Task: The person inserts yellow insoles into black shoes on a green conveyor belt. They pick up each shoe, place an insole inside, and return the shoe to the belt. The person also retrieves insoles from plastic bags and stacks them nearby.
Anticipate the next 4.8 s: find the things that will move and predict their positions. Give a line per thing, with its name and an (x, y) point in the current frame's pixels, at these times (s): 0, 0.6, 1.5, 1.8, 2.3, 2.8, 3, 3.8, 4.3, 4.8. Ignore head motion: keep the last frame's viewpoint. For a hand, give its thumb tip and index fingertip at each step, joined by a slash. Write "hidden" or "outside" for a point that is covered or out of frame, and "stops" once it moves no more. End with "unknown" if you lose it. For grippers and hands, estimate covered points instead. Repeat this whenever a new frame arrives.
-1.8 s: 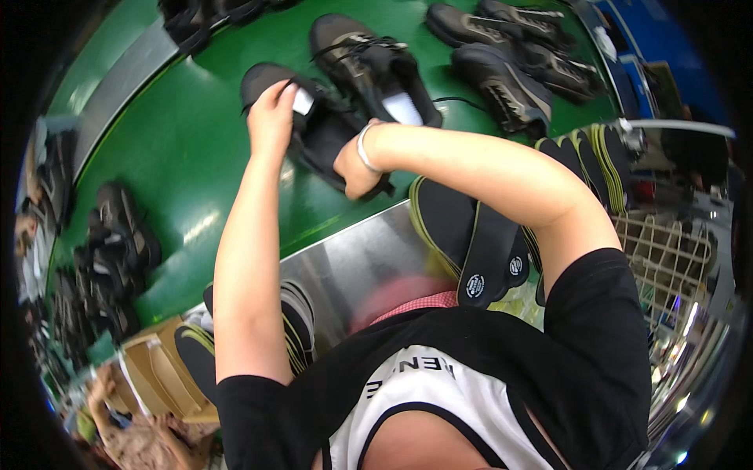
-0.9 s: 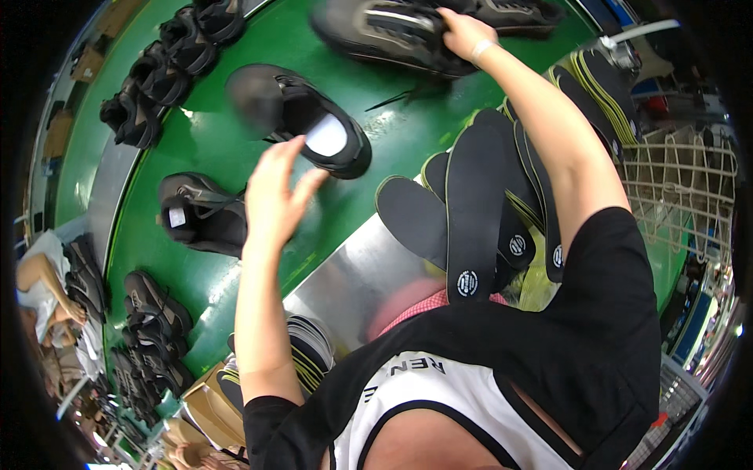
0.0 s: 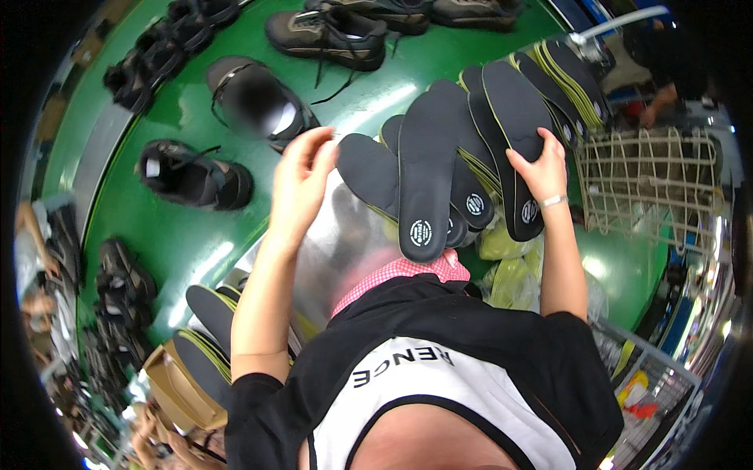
black and brown shoe: (261, 103) (261, 103) (261, 103) (261, 103) (272, 124) (278, 132) (281, 130) (262, 149) (260, 145) (217, 162)
black and brown shoe: (326, 39) (326, 39) (326, 39) (326, 39) (326, 39) (326, 39) (326, 39) (326, 39) (326, 39) (309, 54)
black and brown shoe: (376, 12) (376, 12) (376, 12) (376, 12) (376, 12) (376, 12) (376, 12) (376, 12) (376, 12) (354, 17)
black and yellow insole: (518, 141) (427, 186) (383, 182) (333, 136) (347, 107) (290, 129) (286, 128) (269, 148) (272, 144) (205, 159)
left hand: (335, 147)/(331, 132) (367, 185)/(387, 160) (335, 171)/(338, 120) (294, 106)/(305, 95) (236, 89)/(230, 88) (234, 108)/(232, 107) (235, 108)/(233, 106) (222, 125)/(223, 121) (224, 122)/(223, 118) (161, 142)/(159, 130)
right hand: (510, 155)/(542, 130) (441, 243)/(466, 188) (418, 210)/(410, 199) (348, 155)/(355, 151) (311, 108)/(323, 117) (316, 156)/(307, 119) (310, 138)/(321, 128) (293, 157)/(291, 153) (309, 173)/(314, 163) (362, 69)/(353, 49)

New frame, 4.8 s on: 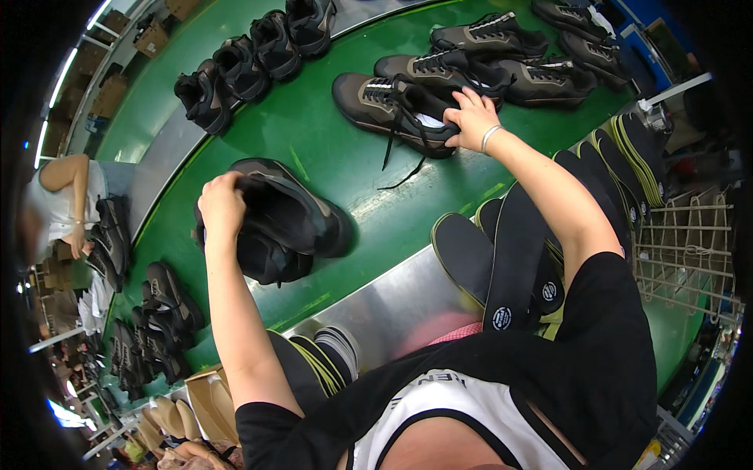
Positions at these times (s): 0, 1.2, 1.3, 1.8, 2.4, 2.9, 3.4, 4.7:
black and brown shoe: (292, 208) (266, 213) stops
black and brown shoe: (397, 114) (388, 155) (387, 155) (391, 155) (371, 169) (350, 151) stops
black and brown shoe: (441, 78) (438, 139) (438, 139) (438, 139) (430, 151) (398, 136) stops
black and yellow insole: (286, 214) hidden hidden hidden hidden (266, 246) stops
black and yellow insole: (515, 258) (515, 258) (515, 258) (515, 258) (515, 258) (501, 249) (569, 222) (487, 244)
left hand: (239, 189)/(237, 175) (365, 118)/(362, 115) (361, 117)/(361, 115) (363, 117)/(366, 119) (339, 137)/(325, 122) (491, 285)/(470, 263) (465, 263)/(431, 247) (463, 275)/(448, 259)
right hand: (454, 144)/(446, 120) (376, 133)/(372, 104) (373, 127)/(376, 116) (370, 121)/(377, 123) (398, 117)/(400, 103) (512, 290)/(526, 261) (585, 259)/(598, 231) (516, 304)/(522, 284)

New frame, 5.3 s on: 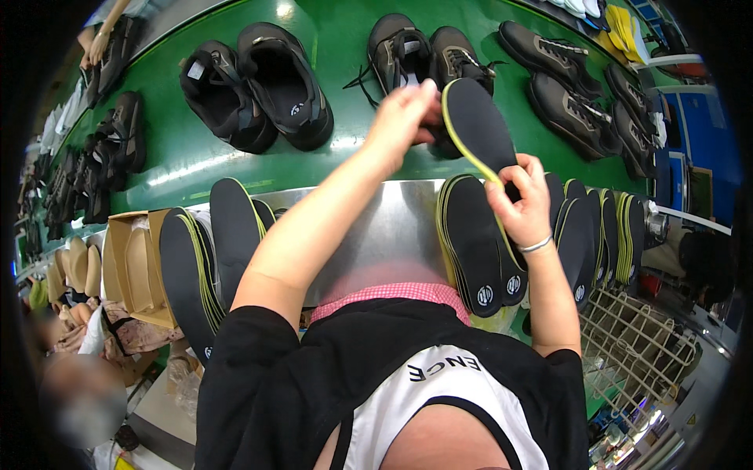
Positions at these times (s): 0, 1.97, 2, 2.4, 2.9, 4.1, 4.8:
black and brown shoe: (400, 61) (384, 114) (384, 113) (379, 112) (368, 105) (307, 86) (307, 86)
black and yellow insole: (485, 147) (391, 114) (392, 114) (388, 108) (381, 110) hidden (313, 88)
black and yellow insole: hidden hidden hidden hidden hidden (527, 221) (461, 126)
left hand: (433, 85)/(439, 101) (397, 61)/(380, 73) (397, 62)/(381, 73) (394, 62)/(379, 73) (386, 76)/(377, 65) (382, 43)/(383, 35) (482, 83)/(477, 79)
right hand: (487, 188)/(503, 181) (398, 127)/(400, 126) (398, 128)/(400, 127) (397, 133)/(398, 133) (399, 156)/(393, 142) (520, 259)/(544, 251) (473, 164)/(467, 161)

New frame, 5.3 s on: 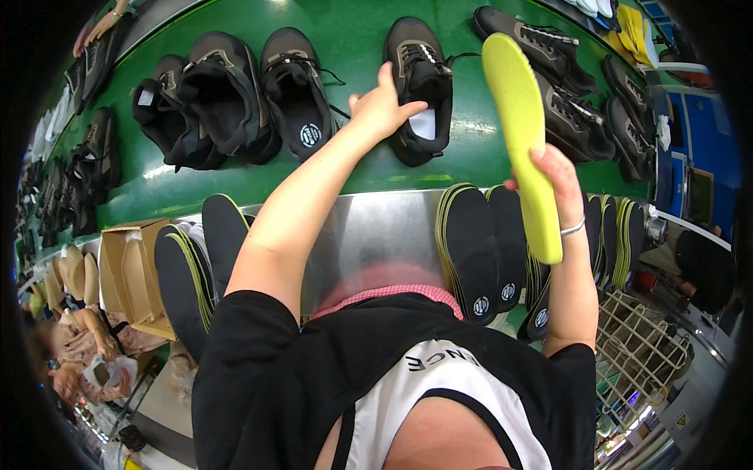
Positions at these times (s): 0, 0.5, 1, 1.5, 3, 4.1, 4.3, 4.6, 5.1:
black and brown shoe: (418, 90) (413, 93) (410, 109) (413, 112) (404, 111) (336, 82) stops
black and brown shoe: (573, 121) (573, 121) (573, 121) (573, 121) (573, 121) (486, 74) (465, 105) (461, 112) (457, 115)
black and brown shoe: (535, 49) (535, 49) (535, 49) (535, 49) (535, 49) (517, 40) (514, 84) stops
black and yellow insole: (525, 147) (509, 183) (460, 150) (450, 124) (425, 131) (349, 93) stops
left hand: (425, 107)/(384, 60) (434, 87)/(448, 64) (430, 75)/(428, 74) (420, 69)/(424, 73) (414, 74)/(408, 70) (474, 117)/(452, 84) (488, 116)/(460, 63) (477, 113)/(478, 81) (471, 75)/(461, 67)
right hand: (538, 150)/(520, 152) (502, 167)/(501, 181) (439, 136)/(448, 130) (464, 149)/(475, 149) (448, 177)/(443, 163) (524, 85)/(530, 79) (489, 134)/(502, 128) (483, 122)/(493, 96) (470, 83)/(470, 78)

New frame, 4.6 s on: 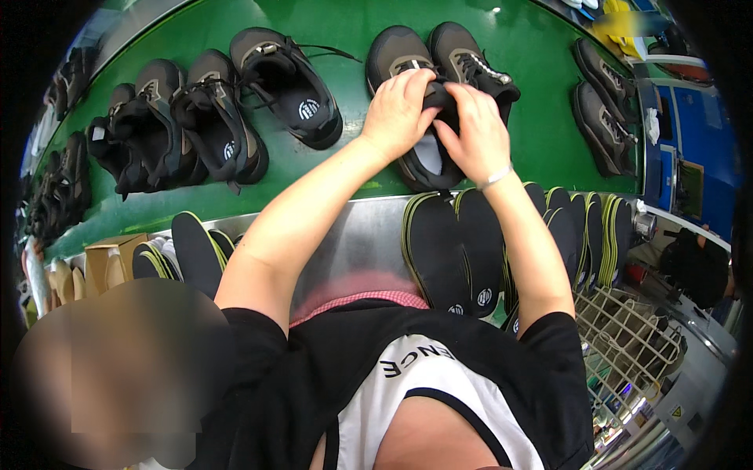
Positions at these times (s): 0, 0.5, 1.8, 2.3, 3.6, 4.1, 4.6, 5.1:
black and brown shoe: (412, 112) (414, 114) (483, 103) (503, 136) stops
black and brown shoe: (473, 73) (473, 73) (521, 91) (524, 129) stops
small bunch of black and yellow insoles: hidden hidden (557, 260) (540, 267) (578, 282) (613, 289) (540, 254) (558, 264)
left hand: (434, 111)/(431, 75) (429, 69)/(421, 61) (476, 117)/(446, 85) (405, 147)/(395, 128) (415, 251)/(388, 222) (421, 250)/(388, 219) (413, 248)/(383, 221) (414, 252)/(390, 223)
right hand: (440, 120)/(449, 91) (428, 78)/(431, 73) (511, 140)/(523, 133) (519, 291)/(553, 283) (568, 326)/(590, 312) (592, 327)/(614, 313) (527, 292)/(549, 270) (543, 297)/(568, 280)

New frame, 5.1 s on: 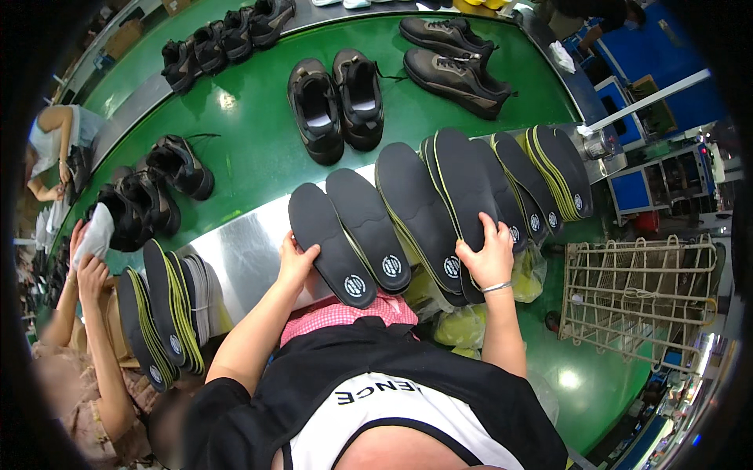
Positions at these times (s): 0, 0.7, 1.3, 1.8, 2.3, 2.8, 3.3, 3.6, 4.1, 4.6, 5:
black and brown shoe: (315, 110) (311, 100) (307, 100) (265, 115) (115, 138) (310, 48) (301, 96) stops
black and brown shoe: (359, 99) (350, 85) (354, 85) (288, 84) (96, 105) (347, 18) (336, 94) stops
black and brown shoe: (456, 82) (456, 82) (449, 79) (415, 66) (323, 100) (235, 150) (220, 150) (241, 137) (248, 146) stops
black and brown shoe: (447, 39) (447, 39) (439, 37) (380, 45) (309, 65) (235, 100) (232, 106) (254, 92) (265, 113) stops
small bunch of black and yellow insoles: (468, 206) (471, 221) (471, 221) (471, 221) (471, 221) (471, 221) (471, 221) (471, 221) (471, 221) (459, 210) (457, 213)
black and yellow insole: hidden hidden hidden hidden hidden hidden hidden hidden hidden (463, 198) (482, 182)
left hand: (316, 247)/(297, 232) (356, 108)/(329, 73) (338, 120)/(326, 90) (285, 105)/(271, 83) (138, 104)/(108, 105) (348, 29)/(328, 9) (289, 73)/(293, 66) (239, 146)/(210, 149) (244, 148)/(207, 128) (226, 116)/(222, 112) (228, 111)/(230, 112)
right hand: (462, 244)/(485, 214) (506, 117)/(512, 99) (492, 61)/(481, 50) (455, 64)/(454, 61) (279, 94)/(290, 82) (248, 140)/(261, 125) (242, 147)/(255, 134) (254, 132)/(274, 120) (420, 169)/(433, 156) (449, 222)/(481, 208) (474, 205)/(491, 204)

